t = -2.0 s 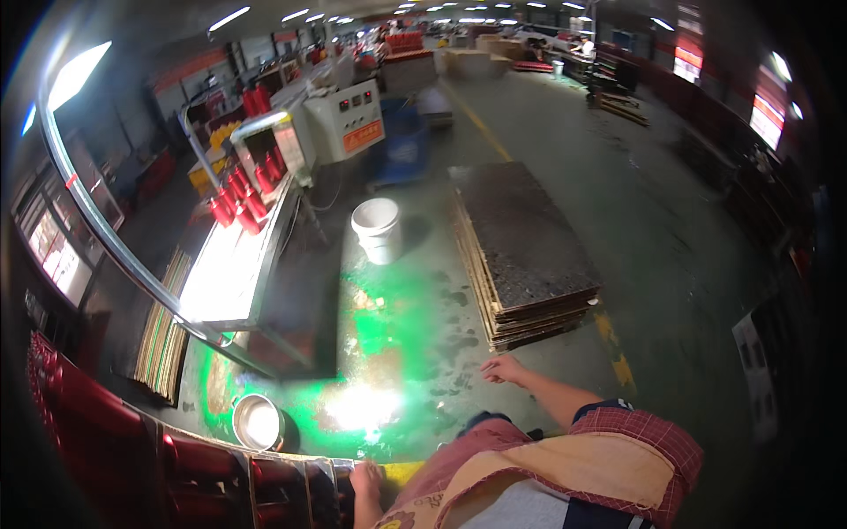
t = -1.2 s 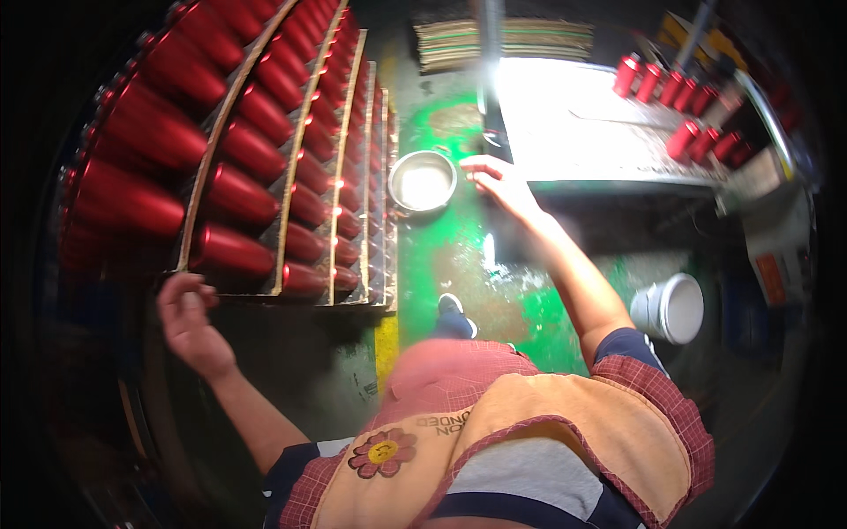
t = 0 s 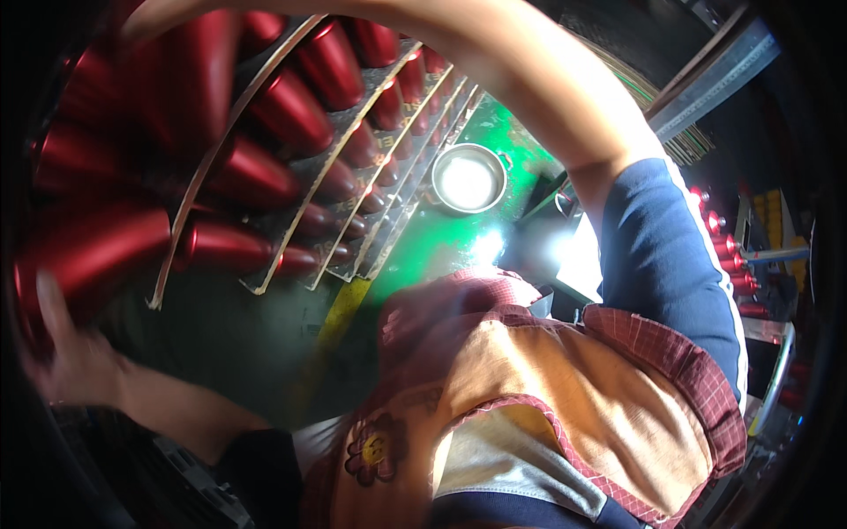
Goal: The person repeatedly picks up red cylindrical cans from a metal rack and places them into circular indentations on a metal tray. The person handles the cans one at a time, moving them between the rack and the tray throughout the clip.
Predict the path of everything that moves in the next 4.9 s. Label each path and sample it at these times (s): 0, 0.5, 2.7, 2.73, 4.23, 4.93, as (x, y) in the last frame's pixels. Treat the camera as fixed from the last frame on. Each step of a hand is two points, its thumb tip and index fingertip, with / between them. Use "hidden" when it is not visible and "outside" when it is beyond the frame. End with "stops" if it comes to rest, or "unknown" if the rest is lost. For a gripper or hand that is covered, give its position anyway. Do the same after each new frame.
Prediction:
red metal can: (93, 258) (402, 159) (690, 311) (691, 313) hidden hidden
red metal can: (185, 77) (504, 55) (708, 321) (709, 323) hidden hidden
red metal can: hidden hidden hidden hidden outside (480, 125)

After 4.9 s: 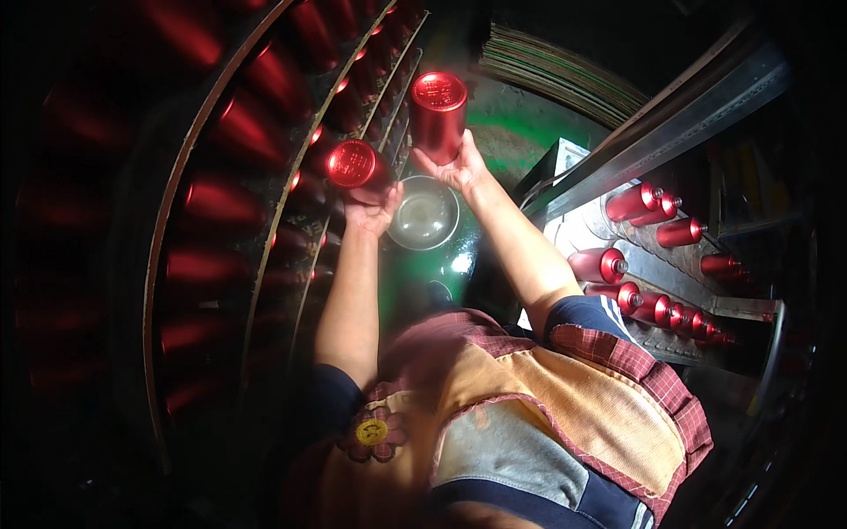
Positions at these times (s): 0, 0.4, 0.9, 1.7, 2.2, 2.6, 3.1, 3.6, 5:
red metal can: (360, 172) (361, 162) (372, 254) (610, 303) (623, 297) (619, 301) (619, 301) (619, 301) hidden
red metal can: (438, 116) (435, 113) (521, 252) (669, 350) (680, 234) (648, 216) (648, 250) (648, 250) hidden
left hand: (354, 173)/(384, 168) (358, 164)/(383, 158) (367, 234)/(400, 225) (620, 315)/(632, 303) (629, 316)/(637, 308) (594, 312)/(599, 292) (626, 306)/(633, 285) (650, 301)/(653, 278) unknown
right hand: (457, 120)/(432, 124) (446, 120)/(420, 124) (545, 213)/(510, 208) (683, 351)/(687, 341) (648, 218)/(656, 205) (627, 200)/(629, 185) (689, 291)/(695, 291) (696, 303)/(701, 309) unknown

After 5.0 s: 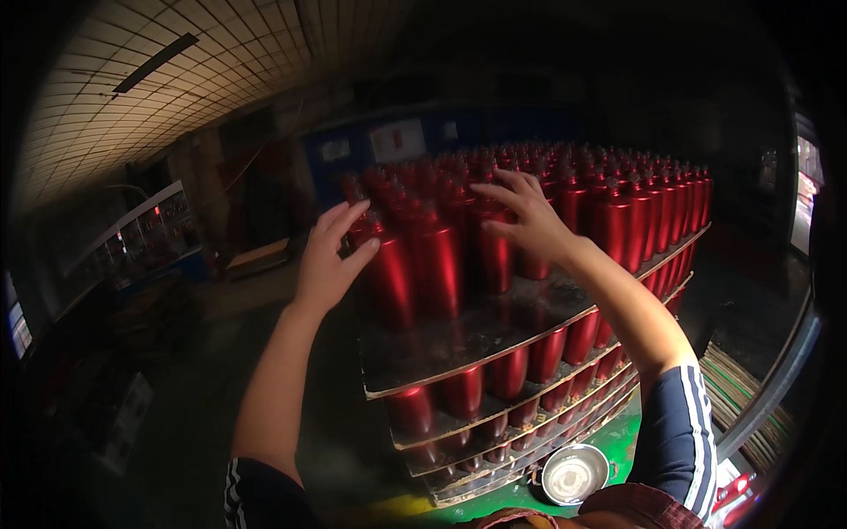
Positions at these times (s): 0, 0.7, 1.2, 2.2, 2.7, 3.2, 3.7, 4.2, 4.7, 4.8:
red metal can: (385, 274) (361, 290) (449, 486) (572, 396) (554, 454) (655, 495) outside hidden hidden hidden
red metal can: (492, 245) (497, 246) (632, 433) (629, 399) outside hidden hidden hidden hidden hidden
left hand: (371, 246)/(365, 208) (369, 280)/(356, 250) (386, 433)/(416, 385) (578, 398)/(591, 399) (572, 436)/(580, 455) (664, 491)/(675, 478) outside/(669, 528) outside/(688, 516) outside outside
right hand: (490, 230)/(479, 188) (501, 239)/(499, 204) (683, 422)/(701, 392) (645, 401)/(625, 397) unknown

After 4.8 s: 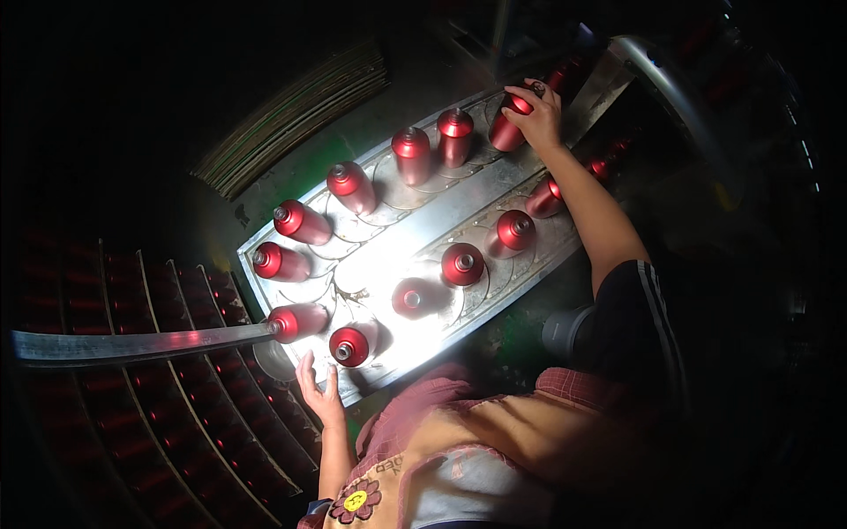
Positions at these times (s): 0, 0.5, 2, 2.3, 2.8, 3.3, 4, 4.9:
red metal can: (513, 119) (480, 134) hidden hidden hidden hidden hidden hidden
red metal can: hidden hidden hidden hidden outside (204, 411) (235, 421) (333, 361)
red metal can: hidden hidden hidden hidden (154, 462) (175, 360) (209, 370) (538, 319)
left hand: (331, 369)/(310, 353) (331, 421)/(322, 413) unknown
right hand: (508, 111)/(508, 89) (469, 130)/(466, 111) unknown

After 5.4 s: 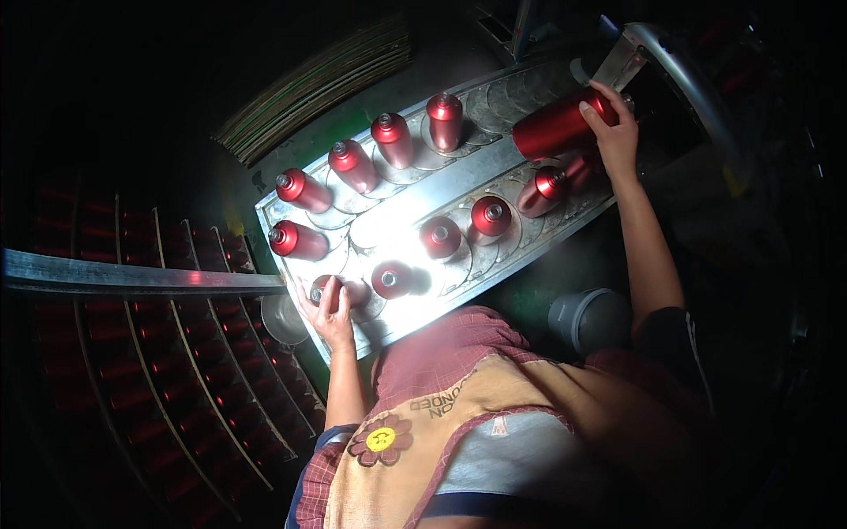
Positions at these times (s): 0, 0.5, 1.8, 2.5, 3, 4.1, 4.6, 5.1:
red metal can: (337, 292) (391, 288) hidden hidden hidden hidden hidden hidden
red metal can: (565, 124) (456, 117) hidden hidden hidden hidden hidden hidden
red metal can: (135, 524) (135, 524) (135, 524) outside outside (212, 366) (310, 405) (382, 256)
red metal can: (126, 495) (126, 495) (126, 495) (111, 448) (142, 354) (216, 289) (423, 367) (530, 243)
left hand: (342, 291)/(330, 279) (315, 378)/(309, 368) unknown
right hand: (579, 107)/(587, 87) (448, 116)/(444, 98) unknown

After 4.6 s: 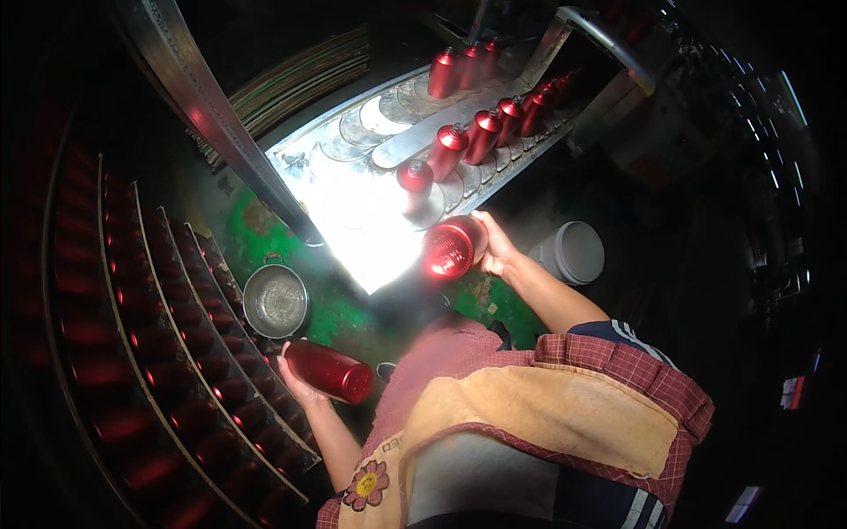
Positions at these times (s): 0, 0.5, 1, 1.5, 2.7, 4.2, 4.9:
red metal can: (327, 372) (389, 197) (468, 158) hidden hidden hidden hidden
red metal can: (454, 247) (490, 174) (555, 146) (520, 78) hidden hidden hidden
left hand: (277, 357)/(287, 341) (389, 195)/(387, 184) (482, 162)/(482, 153) (476, 173)/(479, 167) unknown
right hand: (467, 209)/(441, 220) (520, 152)/(505, 150) (585, 126)/(572, 125) (533, 73)/(528, 54) unknown

